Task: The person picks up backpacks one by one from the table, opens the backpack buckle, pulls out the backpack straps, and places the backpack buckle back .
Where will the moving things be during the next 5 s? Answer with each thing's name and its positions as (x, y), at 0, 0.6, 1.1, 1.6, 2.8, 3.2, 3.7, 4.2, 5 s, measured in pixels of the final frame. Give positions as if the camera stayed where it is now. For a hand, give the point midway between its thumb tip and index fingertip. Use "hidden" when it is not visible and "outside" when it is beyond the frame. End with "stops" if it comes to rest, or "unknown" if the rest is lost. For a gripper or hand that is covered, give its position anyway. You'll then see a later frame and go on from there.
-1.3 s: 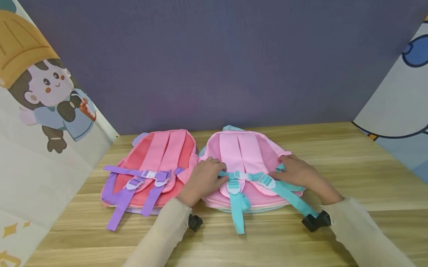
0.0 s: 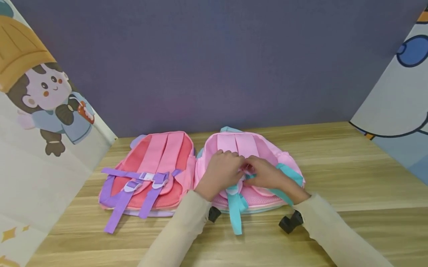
left hand: (243, 169) (238, 179) stops

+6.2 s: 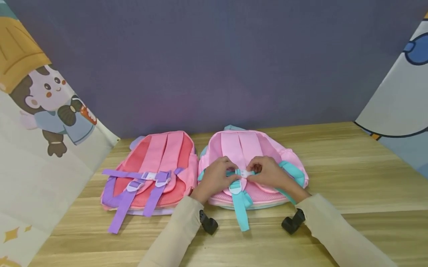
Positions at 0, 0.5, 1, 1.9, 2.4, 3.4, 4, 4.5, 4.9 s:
right hand: (249, 176) (251, 177) (252, 177) (255, 176) (252, 176) (240, 173) stops

